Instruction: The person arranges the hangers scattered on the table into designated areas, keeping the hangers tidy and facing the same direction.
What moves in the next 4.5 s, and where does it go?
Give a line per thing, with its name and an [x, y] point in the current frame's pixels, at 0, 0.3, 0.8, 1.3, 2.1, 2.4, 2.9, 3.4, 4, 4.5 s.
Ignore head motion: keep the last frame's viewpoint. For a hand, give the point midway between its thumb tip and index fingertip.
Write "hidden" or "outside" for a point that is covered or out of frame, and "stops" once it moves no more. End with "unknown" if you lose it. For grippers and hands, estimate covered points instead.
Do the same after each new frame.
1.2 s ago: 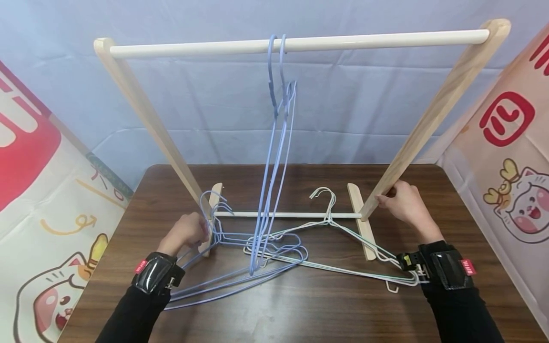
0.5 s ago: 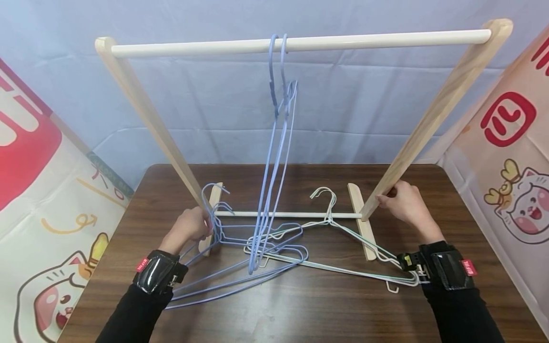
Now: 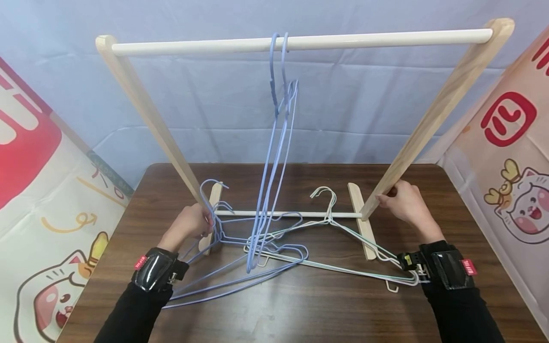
blue wire hanger: [225, 242] [224, 241] [223, 236] [223, 232] [222, 231] [222, 230] [222, 228] [221, 225] [220, 213] [222, 197]
left hand: [215, 229] [217, 228] [220, 225] [221, 222] [224, 222] [226, 221] [226, 218] [224, 214] [223, 199] [225, 184]

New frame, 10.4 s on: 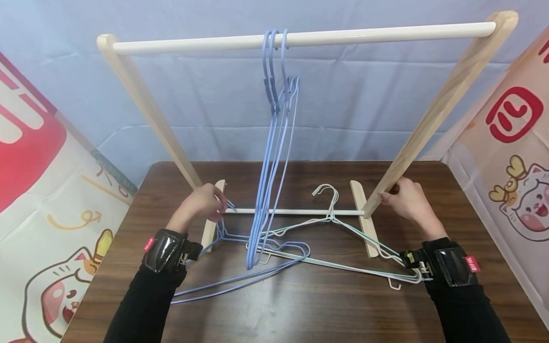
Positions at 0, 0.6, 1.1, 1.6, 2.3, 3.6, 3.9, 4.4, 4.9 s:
blue wire hanger: [227, 258] [227, 258] [227, 258] [227, 257] [227, 257] [226, 252] [227, 245] [228, 241] [227, 231]
left hand: [230, 209] [218, 232] [218, 239] [221, 242] [220, 242] [220, 236] [223, 232] [225, 226] [226, 218]

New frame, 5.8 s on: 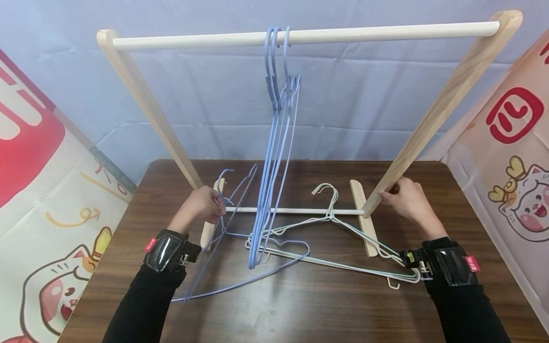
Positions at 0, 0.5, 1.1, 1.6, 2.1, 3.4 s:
blue wire hanger: [225, 224] [223, 223] [219, 217] [219, 203] [219, 186] hidden
left hand: [229, 213] [228, 210] [223, 203] [222, 188] [223, 172] unknown

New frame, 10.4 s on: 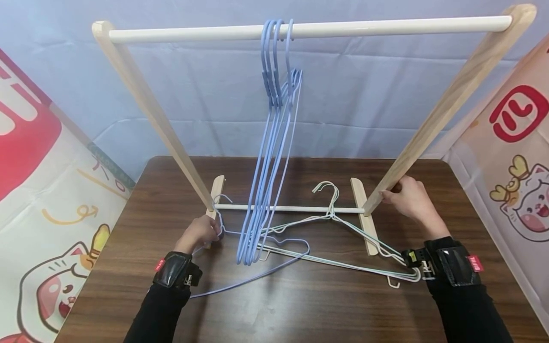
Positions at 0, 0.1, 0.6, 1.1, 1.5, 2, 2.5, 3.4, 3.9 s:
blue wire hanger: [227, 257] [227, 257] [227, 256] [226, 255] [226, 251] [224, 245] [222, 241] [218, 234] [209, 229]
left hand: [222, 238] [222, 238] [221, 237] [220, 235] [219, 233] [219, 229] [217, 225] [215, 217] [215, 213]

